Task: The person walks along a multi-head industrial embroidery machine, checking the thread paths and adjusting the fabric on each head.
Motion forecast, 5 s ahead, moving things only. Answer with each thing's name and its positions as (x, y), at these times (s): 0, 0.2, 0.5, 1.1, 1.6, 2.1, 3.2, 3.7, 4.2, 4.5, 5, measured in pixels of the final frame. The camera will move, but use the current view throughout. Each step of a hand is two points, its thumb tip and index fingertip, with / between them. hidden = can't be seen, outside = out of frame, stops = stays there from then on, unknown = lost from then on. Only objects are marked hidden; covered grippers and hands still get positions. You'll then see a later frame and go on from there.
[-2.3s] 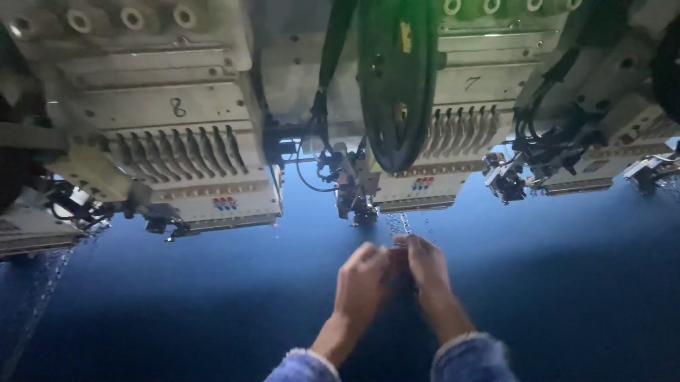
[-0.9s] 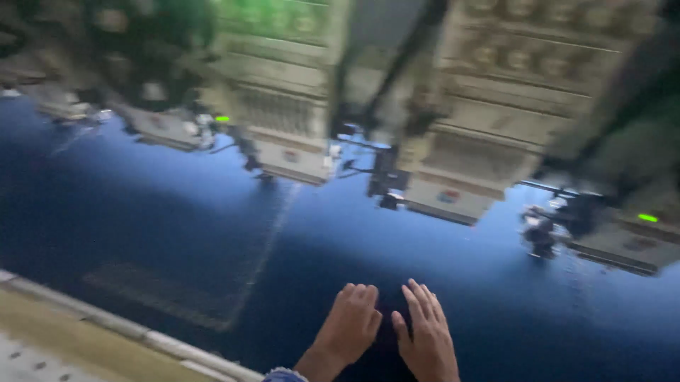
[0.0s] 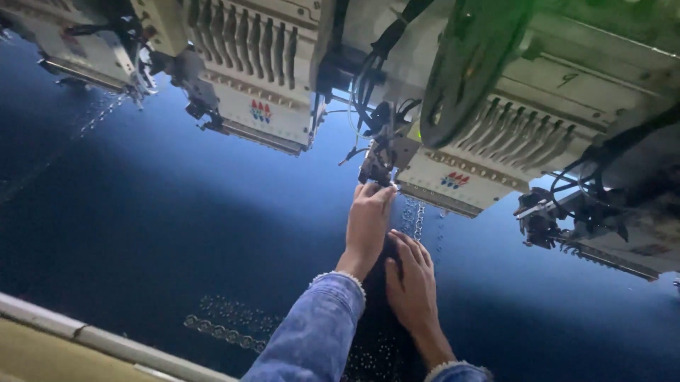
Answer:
left hand: (393, 194)/(395, 185) (394, 192)/(399, 189) (394, 196)/(392, 195) (407, 284)/(396, 290) (398, 260)/(391, 264) (406, 262)/(399, 267) unknown
right hand: (392, 259)/(390, 235) (389, 258)/(386, 234) (385, 254)/(386, 234) (411, 215)/(407, 223) (421, 196)/(412, 212) (422, 205)/(418, 212) outside unknown

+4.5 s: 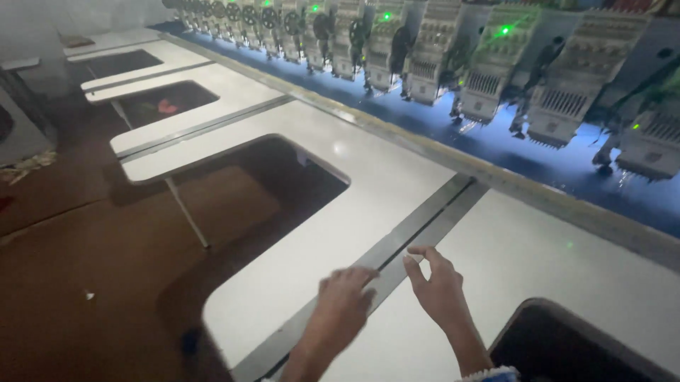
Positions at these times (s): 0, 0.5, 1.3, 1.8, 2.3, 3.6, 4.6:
left hand: (371, 291)/(379, 276) (262, 217)/(264, 205) (254, 132)/(261, 128) (316, 117)/(322, 115) (379, 97)/(382, 97) (468, 109)/(471, 110) (456, 111)/(456, 111)
right hand: (408, 257)/(408, 253) (295, 221)/(304, 214) (267, 149)/(278, 149) (322, 130)/(332, 132) (385, 108)/(391, 108) (455, 124)/(461, 122) (471, 101)/(470, 102)

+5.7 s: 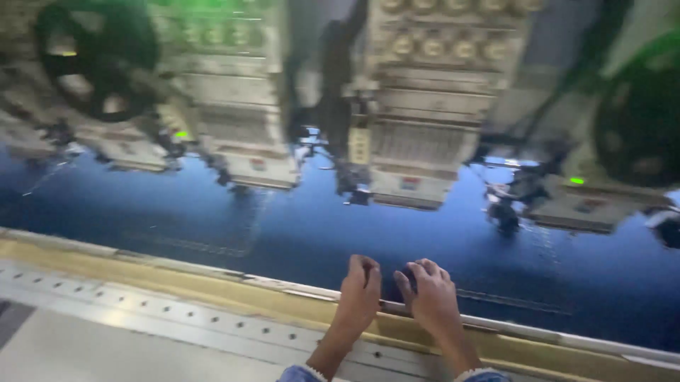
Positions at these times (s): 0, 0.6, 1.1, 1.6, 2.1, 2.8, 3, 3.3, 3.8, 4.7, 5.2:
left hand: (372, 268)/(375, 268) (290, 261)/(291, 262) (347, 210)/(352, 207) (355, 220)/(352, 222) (369, 280)/(372, 275) (363, 259)/(358, 263) (357, 265)/(359, 255) (313, 270)/(314, 279) (304, 373)/(306, 381) outside unknown
right hand: (398, 276)/(408, 266) (307, 275)/(325, 261) (352, 278)/(364, 262) (358, 284)/(367, 261) (362, 230)/(356, 240) (360, 214)/(361, 217) (347, 211)/(355, 214) (341, 262)/(341, 259) (308, 362)/(305, 342) unknown

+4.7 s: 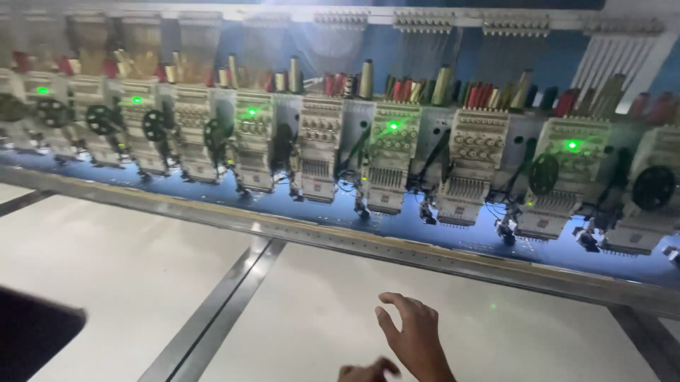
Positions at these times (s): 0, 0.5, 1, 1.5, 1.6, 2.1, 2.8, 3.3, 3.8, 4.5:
left hand: outside/(385, 364) outside outside outside outside outside outside (97, 203)/(112, 199) (220, 191)/(226, 189) (343, 196)/(344, 199)
right hand: (378, 311)/(378, 302) outside outside outside outside outside outside/(10, 343) (149, 225)/(160, 223) (233, 208)/(238, 205) (345, 207)/(346, 205)

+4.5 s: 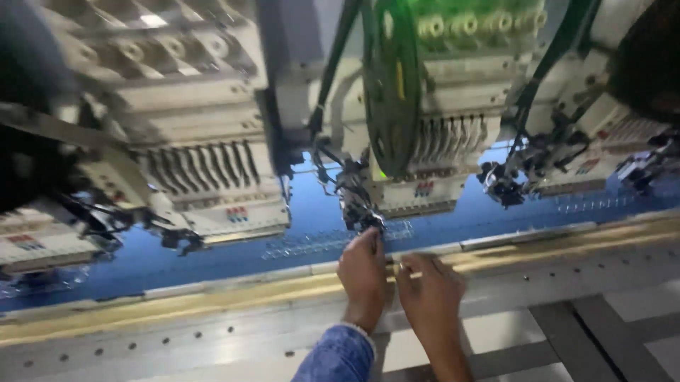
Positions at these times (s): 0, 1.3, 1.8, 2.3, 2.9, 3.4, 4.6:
left hand: (378, 237)/(378, 239) (425, 288)/(429, 279) (423, 288)/(431, 285) (416, 270)/(418, 268) (404, 279)/(404, 281) (283, 284)/(288, 288) (295, 286)/(305, 288)
right hand: (403, 271)/(400, 260) (401, 237)/(400, 250) (405, 223)/(396, 221) (407, 227)/(400, 228) (389, 245)/(383, 254) (358, 247)/(358, 237) (368, 253)/(370, 258)

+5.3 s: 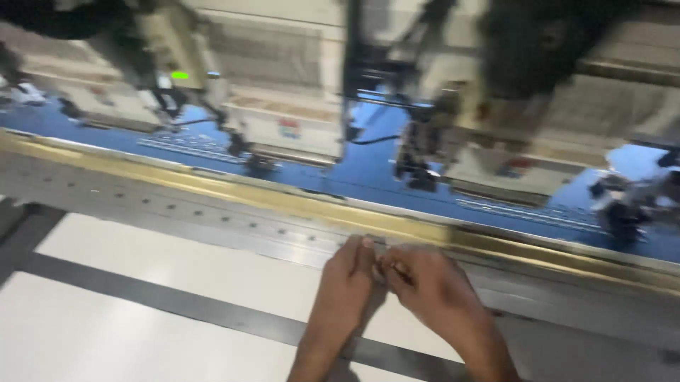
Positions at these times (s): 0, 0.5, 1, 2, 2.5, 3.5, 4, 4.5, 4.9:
left hand: (366, 244)/(368, 266) (294, 169)/(302, 172) (311, 174)/(318, 171) (291, 232)/(300, 232) (306, 213)/(309, 214) outside unknown
right hand: (390, 273)/(386, 275) (293, 217)/(301, 232) (311, 223)/(311, 225) (314, 181)/(315, 201) (317, 171)/(323, 186) outside/(320, 366) unknown

